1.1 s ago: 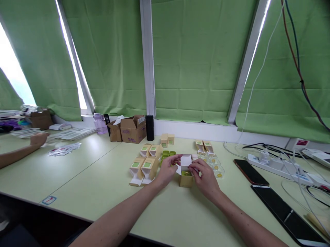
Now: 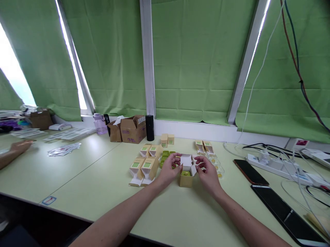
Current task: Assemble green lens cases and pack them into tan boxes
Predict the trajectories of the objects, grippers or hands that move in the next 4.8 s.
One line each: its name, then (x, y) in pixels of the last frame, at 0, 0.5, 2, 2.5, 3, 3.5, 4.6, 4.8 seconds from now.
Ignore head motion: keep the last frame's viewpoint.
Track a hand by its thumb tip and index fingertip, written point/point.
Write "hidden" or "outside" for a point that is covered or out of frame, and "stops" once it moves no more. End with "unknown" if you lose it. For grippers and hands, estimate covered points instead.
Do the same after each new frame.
left hand: (185, 166)/(181, 157) (184, 169)/(182, 158) (183, 169)/(180, 160) (184, 169)/(182, 168) (182, 168)/(182, 167) stops
right hand: (196, 166)/(194, 160) (195, 167)/(194, 160) (190, 169)/(191, 161) (191, 169)/(190, 162) (192, 171)/(191, 169) (193, 174)/(192, 175) (193, 177)/(193, 179) (193, 178)/(193, 179)

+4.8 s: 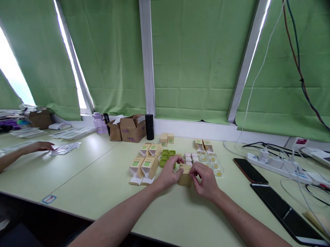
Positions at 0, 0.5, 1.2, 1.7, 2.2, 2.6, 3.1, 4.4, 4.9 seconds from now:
tan cardboard box: (185, 175) (185, 175) (185, 174) (187, 172) (187, 172) (189, 172) (180, 144) (172, 140) (172, 140)
left hand: (181, 171)/(183, 164) (181, 171)/(183, 164) (181, 166)/(184, 160) (176, 164)/(180, 160) (183, 171)/(186, 159) (188, 176)/(193, 164) (179, 146)/(183, 139) (178, 149)/(177, 144) (178, 148)/(176, 143)
right hand: (193, 177)/(193, 178) (194, 178)/(191, 176) (193, 177)/(188, 169) (199, 170)/(195, 164) (199, 180)/(196, 177) (197, 181)/(195, 178) (197, 180)/(196, 180) stops

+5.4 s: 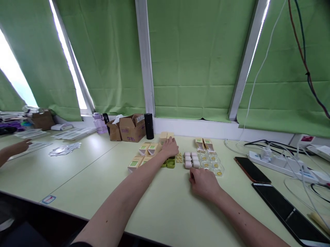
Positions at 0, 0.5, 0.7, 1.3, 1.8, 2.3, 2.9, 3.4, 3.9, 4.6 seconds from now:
green lens case shell: (171, 164) (171, 164) (171, 164) (171, 164) (178, 164) (185, 165) (186, 164) (185, 163) (185, 163) (186, 167)
left hand: (177, 147)/(175, 141) (167, 136)/(167, 142) (168, 150)/(168, 154) (168, 167)/(167, 169) (172, 168)/(174, 174) (178, 170)/(181, 169) (178, 166)/(182, 156) (179, 166)/(181, 160) (178, 163)/(180, 164) (177, 170)/(189, 165)
right hand: (194, 179)/(193, 179) (193, 179)/(192, 178) (193, 179)/(192, 178) (189, 179)/(190, 179) (189, 174)/(187, 166) (190, 171)/(188, 160) (190, 170)/(189, 159) (187, 171)/(188, 157) (187, 171)/(187, 159) (185, 171)/(185, 164)

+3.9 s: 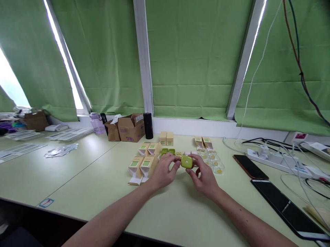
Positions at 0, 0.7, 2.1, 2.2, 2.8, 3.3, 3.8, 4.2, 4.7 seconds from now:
green lens case shell: (187, 162) (187, 166) (175, 153) (175, 153) (179, 158) (182, 161) (183, 162) (184, 164) (185, 166)
small gold ring pin: hidden hidden (180, 160) (183, 166) (187, 165) (192, 161) (191, 160) (190, 163) (189, 165)
left hand: (180, 162)/(181, 163) (179, 169)/(191, 164) (178, 160)/(173, 149) (177, 160)/(173, 149) (179, 165)/(177, 153) (181, 168)/(180, 156) (183, 169)/(181, 157) (184, 171)/(184, 159) (185, 173)/(186, 160)
right hand: (188, 170)/(188, 157) (187, 170)/(187, 163) (186, 167)/(182, 167) (186, 169)/(182, 169) (189, 164)/(188, 162) (194, 157)/(192, 165) (193, 161)/(193, 159) (190, 164)/(190, 162) (192, 167)/(188, 165)

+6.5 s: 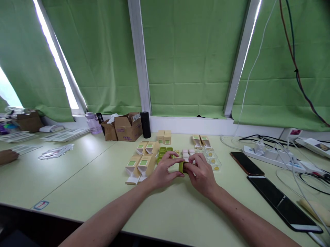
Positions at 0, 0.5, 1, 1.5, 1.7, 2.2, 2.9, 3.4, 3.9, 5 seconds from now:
green lens case shell: (182, 167) (181, 163) (184, 162) (183, 164) (183, 165) (183, 164) (184, 164) (184, 164) (186, 161) (183, 163)
left hand: (184, 175)/(185, 161) (181, 170)/(182, 156) (180, 165)/(180, 155) (179, 162)/(179, 165) (179, 162)/(178, 167) (179, 162)/(178, 167) (178, 161)/(177, 166) (178, 161)/(177, 165) (172, 155)/(172, 155) (180, 168)/(183, 157)
right hand: (187, 165)/(184, 169) (190, 167)/(183, 159) (189, 167)/(184, 155) (187, 168)/(184, 159) (188, 168)/(183, 159) (187, 167)/(183, 158) (188, 167)/(184, 158) (188, 167)/(184, 158) (190, 166)/(187, 155) (188, 168)/(180, 162)

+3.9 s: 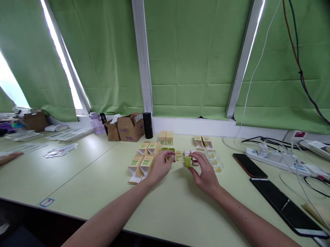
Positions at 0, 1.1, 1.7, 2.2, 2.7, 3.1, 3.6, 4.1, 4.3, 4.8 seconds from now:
green lens case shell: (188, 162) (185, 163) (185, 163) (184, 163) (185, 161) (189, 159) (187, 166) (177, 154) (176, 152) (177, 155)
small gold ring pin: (183, 161) hidden hidden hidden hidden (185, 164) (184, 166) (173, 153) (172, 150) (171, 157)
left hand: (174, 155)/(175, 155) (183, 168)/(186, 157) (182, 168)/(185, 157) (182, 168)/(184, 156) (183, 168)/(184, 154) (179, 165)/(183, 154) (183, 169)/(187, 160) (179, 160)/(177, 150) (178, 157)/(175, 145) (180, 163)/(174, 151)
right hand: (192, 167)/(189, 156) (190, 168)/(182, 163) (190, 167)/(183, 163) (190, 167)/(182, 165) (190, 167)/(183, 162) (193, 158)/(192, 162) (192, 160)/(191, 167) (200, 154)/(199, 155) (201, 159)/(198, 156) (192, 164)/(187, 158)

